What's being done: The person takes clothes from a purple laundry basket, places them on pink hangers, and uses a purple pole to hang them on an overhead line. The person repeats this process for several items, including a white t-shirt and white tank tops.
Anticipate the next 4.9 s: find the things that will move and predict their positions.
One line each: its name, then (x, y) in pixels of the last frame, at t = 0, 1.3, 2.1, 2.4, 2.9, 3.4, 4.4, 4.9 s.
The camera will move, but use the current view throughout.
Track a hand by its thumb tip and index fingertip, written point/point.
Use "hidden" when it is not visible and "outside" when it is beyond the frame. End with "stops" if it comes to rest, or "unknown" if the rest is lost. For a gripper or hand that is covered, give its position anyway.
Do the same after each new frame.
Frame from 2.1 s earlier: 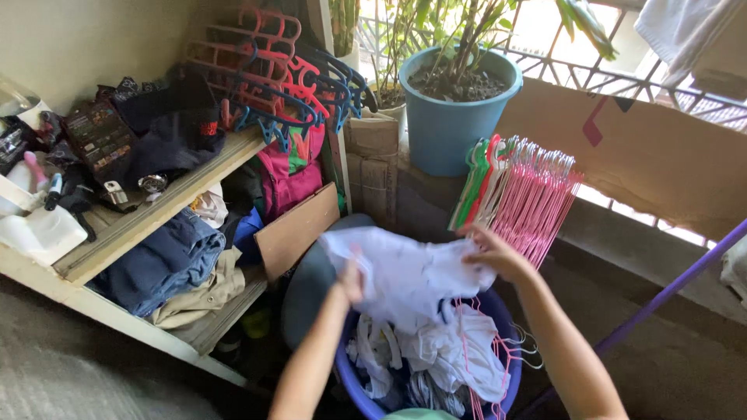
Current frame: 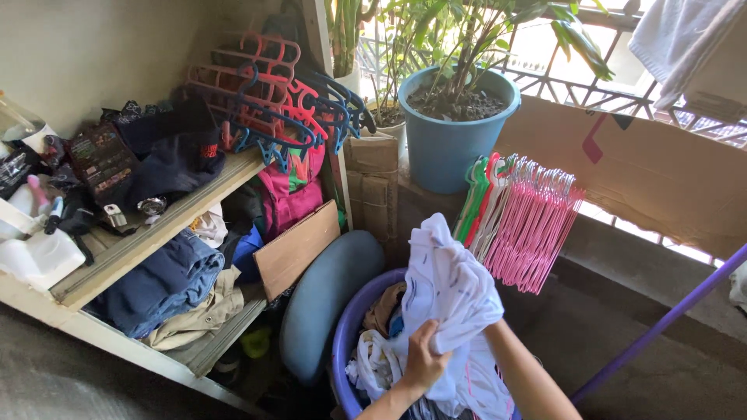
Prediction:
white t-shirt with blue dashes: (453, 292) (425, 327) (419, 310) (422, 324) (403, 325) (411, 328) (419, 303) (418, 296)
left hand: (453, 347)/(449, 330) (381, 313)/(387, 303) (380, 322)/(372, 314) (386, 314)/(404, 316) (369, 291)/(397, 292) (382, 283)/(420, 289) (390, 325)/(399, 314) (377, 377)/(382, 371)
right hand: outside/(381, 389) (450, 323)/(439, 316) (477, 258)/(474, 260) (450, 293)/(451, 278) (472, 287)/(469, 293) (418, 317)/(412, 324) (455, 261)/(441, 252) (451, 231)/(445, 197)

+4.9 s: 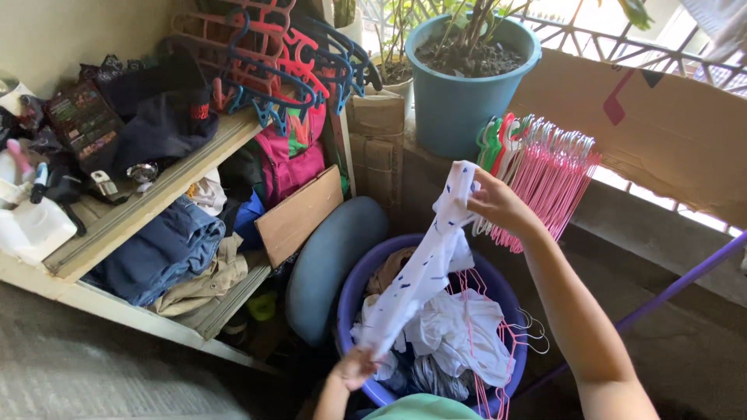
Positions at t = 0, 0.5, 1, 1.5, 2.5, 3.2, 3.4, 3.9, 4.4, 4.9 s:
white t-shirt with blue dashes: (423, 266) (449, 255) (465, 276) (429, 280) (427, 276) (442, 308) (437, 310) (435, 311) (450, 310) (421, 262)
pink wire hanger: hidden hidden hidden hidden hidden hidden hidden (569, 210) (608, 227) (583, 239)
left hand: (380, 343)/(384, 337) (400, 262)/(382, 229) (397, 237)/(397, 224) (445, 237)/(450, 219) (380, 215)/(377, 217) (411, 279)/(411, 278) (396, 301)/(403, 296) (391, 316)/(400, 306) (422, 287)/(420, 280) (400, 222)/(410, 214)
right hand: (459, 201)/(454, 164) (506, 207)/(488, 177) (515, 240)/(538, 223) (451, 285)/(451, 247) (454, 243)/(441, 240) (540, 227)/(533, 221) (578, 197)/(570, 194) (568, 184)/(581, 177) (626, 176)/(627, 181) (614, 206)/(605, 200)

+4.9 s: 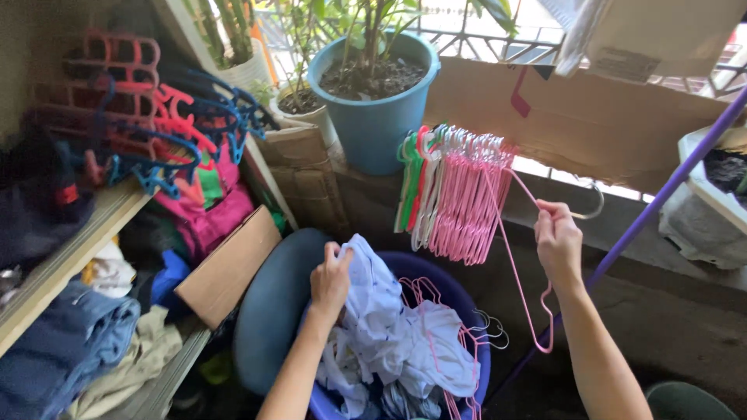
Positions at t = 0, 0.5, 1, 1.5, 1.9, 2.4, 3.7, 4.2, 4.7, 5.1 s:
white t-shirt with blue dashes: (373, 301) (366, 313) (359, 307) (372, 314) (365, 313) (364, 322) (351, 295) (342, 310) (326, 292) (321, 290)
pink wire hanger: (523, 251) (419, 334) (380, 309) (371, 278) (384, 278) (353, 289) (346, 252) (343, 255) (326, 237) (326, 238)
left hand: (343, 263)/(353, 252) (341, 264)/(352, 253) (361, 280)/(359, 284) (362, 321)/(370, 334) (388, 364)/(384, 359) (361, 298)/(363, 300) (286, 257)/(281, 260) (294, 262)/(286, 257) (264, 253)/(256, 252) (261, 246)/(255, 245)
right hand: (544, 214)/(535, 208) (407, 304)/(403, 295) (377, 276)/(386, 270) (364, 228)/(360, 206) (368, 224)/(365, 212) (342, 267)/(339, 263) (349, 234)/(339, 225) (349, 236)/(352, 237) (426, 235)/(423, 226) (417, 245)/(410, 212)

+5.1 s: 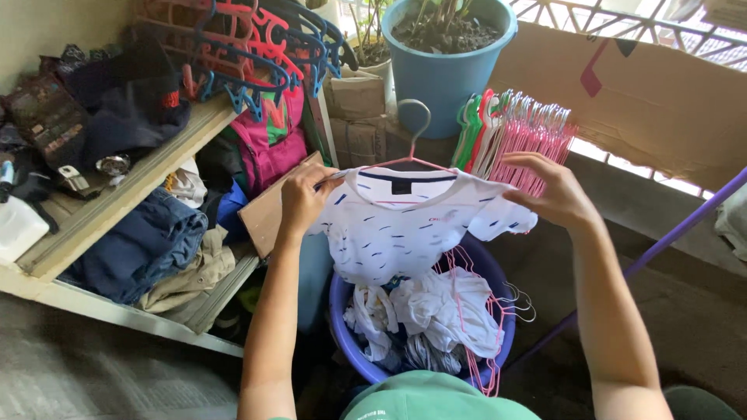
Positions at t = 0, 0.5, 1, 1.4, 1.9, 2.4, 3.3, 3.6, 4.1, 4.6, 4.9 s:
white t-shirt with blue dashes: (399, 228) (393, 225) (414, 222) (455, 185) (463, 187) (496, 219) (467, 229) (454, 254) (403, 305) (453, 308) (457, 305)
pink wire hanger: (411, 177) (408, 180) (414, 156) (487, 115) (493, 130) (525, 141) (490, 177) (492, 211) (431, 276) (513, 303) (509, 296)
left hand: (346, 178)/(340, 176) (281, 209)/(273, 203) (399, 278)/(403, 281) (377, 297)/(373, 291) (387, 252)/(382, 238) (408, 264)/(405, 259) (380, 251)/(392, 254) (388, 238)/(405, 244) (364, 261)/(372, 262) (398, 261)/(387, 252) (375, 296)/(374, 298)
right hand: (503, 196)/(501, 162) (418, 152)/(424, 172) (428, 104)/(420, 111) (513, 74)/(500, 85) (506, 92)/(502, 108) (542, 110)/(539, 123) (516, 144)/(505, 150) (523, 176)/(506, 182) (443, 272)/(433, 270) (520, 291)/(512, 289) (524, 288)/(511, 287)

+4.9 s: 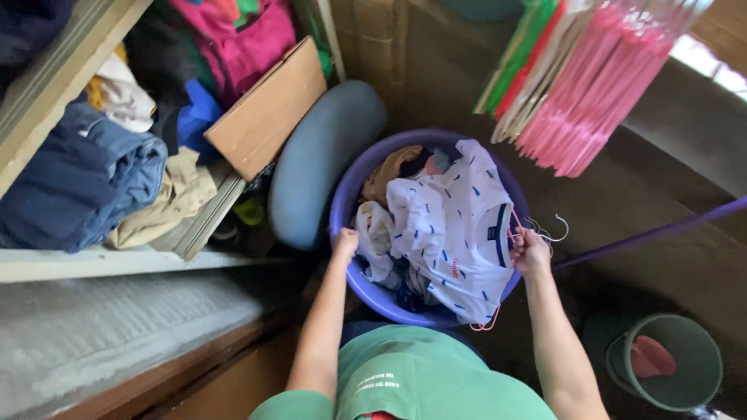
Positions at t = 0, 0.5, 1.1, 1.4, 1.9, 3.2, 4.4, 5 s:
pink wire hanger: (511, 236) (497, 251) stops
white tank top: (373, 237) (356, 246) (369, 244) (368, 250) (366, 252) (368, 233) (391, 258) (421, 189)
left hand: (361, 226)/(361, 226) (412, 246)/(410, 243) (365, 248)/(366, 247) (372, 251)/(362, 240) (367, 227)/(359, 221) (295, 160)/(311, 161) (315, 169)/(303, 175) (424, 209)/(406, 170)
right hand: (531, 227)/(516, 225) (511, 257)/(516, 250) (469, 271)/(465, 266) (460, 268)/(455, 263) (375, 261)/(400, 222) (447, 261)/(446, 256) (462, 173)/(468, 171) (451, 174)/(467, 164)

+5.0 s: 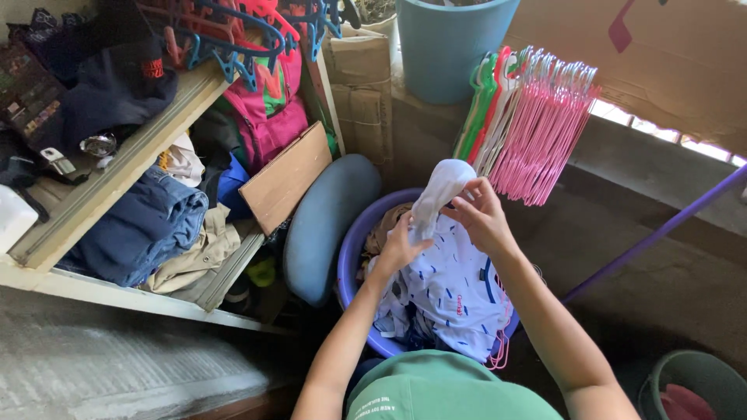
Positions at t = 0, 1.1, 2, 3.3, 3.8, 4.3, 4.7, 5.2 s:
white tank top: (434, 204) (421, 275) (451, 231) (450, 213) (453, 221) (416, 236) (409, 229) (400, 229)
left hand: (435, 240)/(415, 212) (403, 260)/(405, 252) (455, 244)/(439, 229) (400, 206)/(405, 210) (349, 229)/(361, 209) (417, 257)/(407, 235) (406, 201)/(411, 205) (400, 220)/(400, 201)
right hand: (454, 198)/(465, 189) (480, 285)/(483, 281) (480, 202)/(473, 200) (500, 223)/(504, 186) (587, 203)/(564, 188) (417, 193)/(418, 175) (439, 200)/(439, 188) (435, 269)/(441, 260)

